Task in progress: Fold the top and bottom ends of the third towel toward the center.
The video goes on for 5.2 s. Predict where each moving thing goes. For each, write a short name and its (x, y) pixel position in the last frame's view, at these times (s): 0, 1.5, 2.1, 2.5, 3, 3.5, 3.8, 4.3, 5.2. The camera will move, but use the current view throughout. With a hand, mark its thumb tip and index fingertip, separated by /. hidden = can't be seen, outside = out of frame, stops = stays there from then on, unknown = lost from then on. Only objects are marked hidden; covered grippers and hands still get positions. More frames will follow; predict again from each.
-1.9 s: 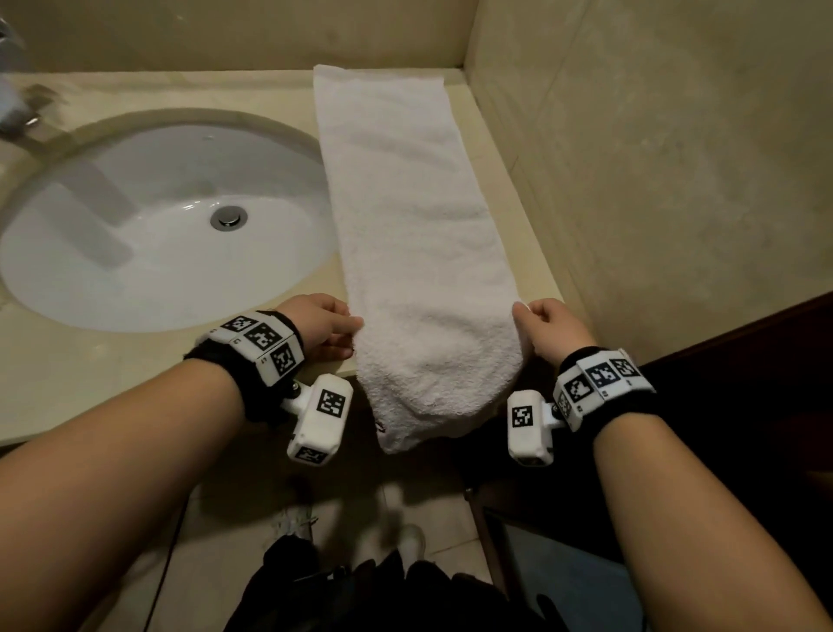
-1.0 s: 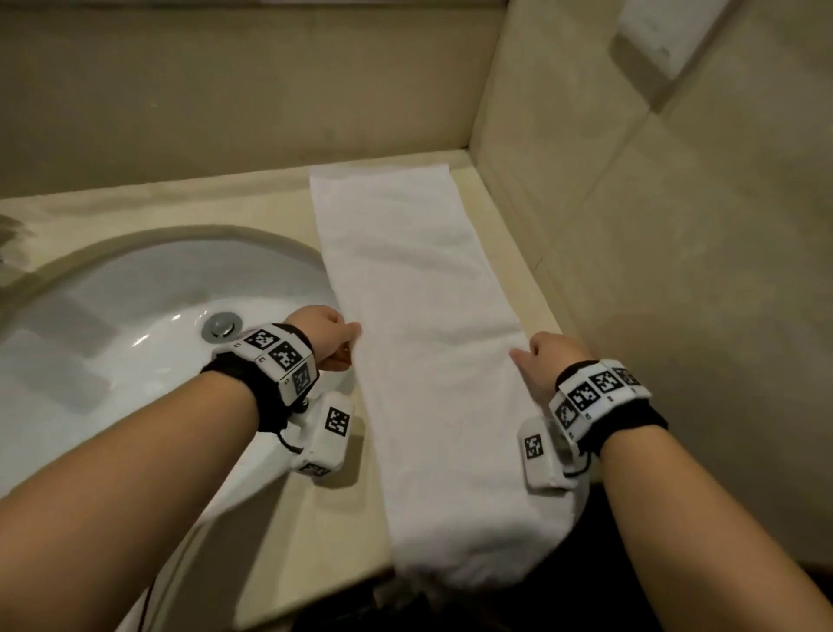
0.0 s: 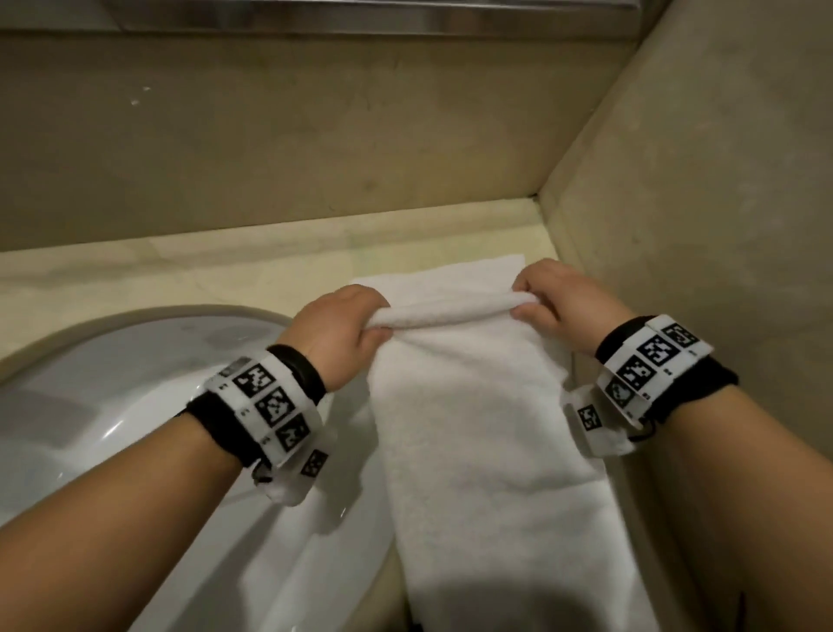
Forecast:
white terry towel: (484, 437) (454, 355) (467, 375) (456, 361) (445, 351) (479, 428) (479, 428) (470, 431) (444, 416)
left hand: (389, 321)/(387, 319) (351, 194)/(335, 173) (364, 257)/(367, 250) (372, 219)/(370, 202) (343, 209)/(335, 194) (423, 427)/(430, 400) outside outside outside
right hand: (510, 305)/(514, 296) (509, 195)/(509, 175) (506, 227)/(511, 206) (502, 214)/(504, 188) (492, 188)/(504, 167) (569, 293)/(561, 275) outside outside outside/(580, 601)

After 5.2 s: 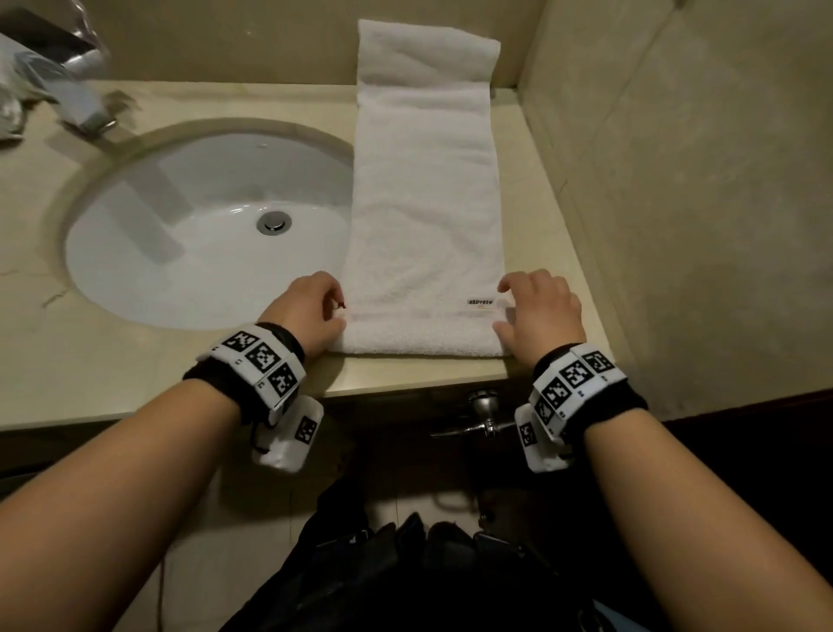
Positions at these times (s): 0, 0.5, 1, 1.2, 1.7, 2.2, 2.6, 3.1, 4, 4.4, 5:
white terry towel: (426, 208) (426, 204) (426, 190) (426, 191) (427, 190) (432, 198) (429, 196) (430, 208) (429, 233) (430, 235) (434, 242)
left hand: (344, 313)/(343, 304) (352, 339)/(371, 312) (350, 272)/(351, 266) (357, 262)/(368, 260) (372, 266)/(370, 255) (375, 278)/(382, 248) (375, 258)/(385, 254) (391, 288)/(397, 258) (404, 309)/(396, 271) (403, 310)/(403, 264) (401, 286)/(406, 252)
right hand: (500, 320)/(502, 293) (490, 339)/(474, 316) (479, 276)/(478, 260) (455, 312)/(451, 283) (471, 262)/(475, 248) (454, 271)/(451, 274) (449, 279)/(452, 270) (432, 300)/(445, 268) (433, 290)/(445, 276) (430, 293)/(441, 287) (437, 277)/(453, 252)

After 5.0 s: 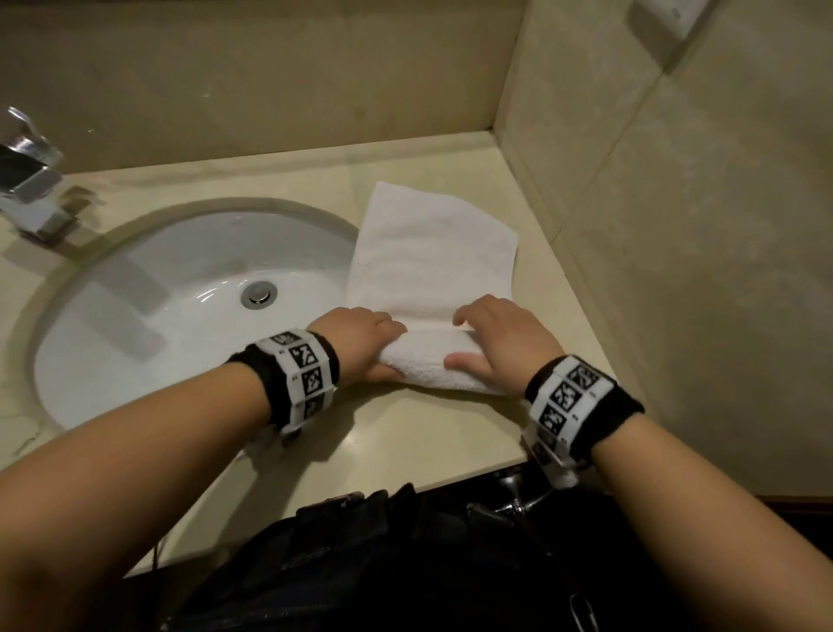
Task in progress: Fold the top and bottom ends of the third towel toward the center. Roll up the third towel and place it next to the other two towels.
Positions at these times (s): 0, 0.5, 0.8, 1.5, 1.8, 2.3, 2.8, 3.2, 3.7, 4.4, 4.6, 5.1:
white terry towel: (431, 302) (425, 310) (439, 334) (433, 324) (442, 338) (455, 343) (460, 326) (470, 325) (297, 332) outside outside outside
left hand: (407, 373)/(406, 330) (405, 366)/(401, 339) (410, 395)/(413, 323) (415, 349)/(420, 304) (405, 380)/(421, 299) (409, 371)/(439, 295) (408, 361)/(439, 287) (406, 354)/(423, 298) (228, 371)/(228, 302) outside outside outside
right hand: (445, 361)/(456, 327) (448, 363)/(453, 316) (441, 360)/(447, 352) (458, 369)/(458, 308) (463, 348)/(456, 325) (467, 343)/(473, 335) (511, 360)/(501, 286) (529, 359)/(523, 299) (383, 343)/(363, 287) outside outside outside

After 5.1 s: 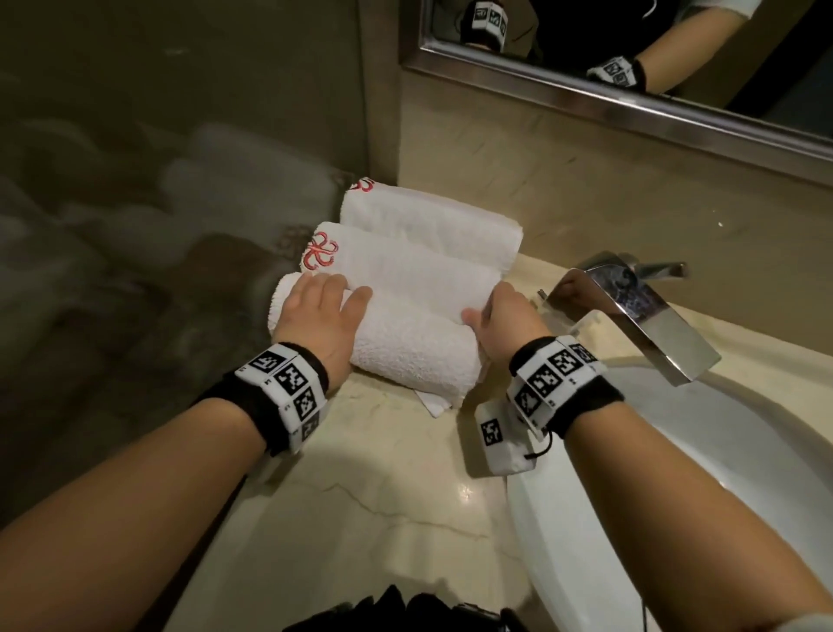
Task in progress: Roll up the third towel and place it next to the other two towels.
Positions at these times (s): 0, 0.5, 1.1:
white terry towel: (380, 337) (382, 340) (393, 298)
left hand: (350, 346)/(367, 280) (325, 323)/(340, 266) (346, 277)/(356, 238)
right hand: (466, 310)/(483, 310) (467, 266)/(495, 276) (433, 336)/(442, 284)

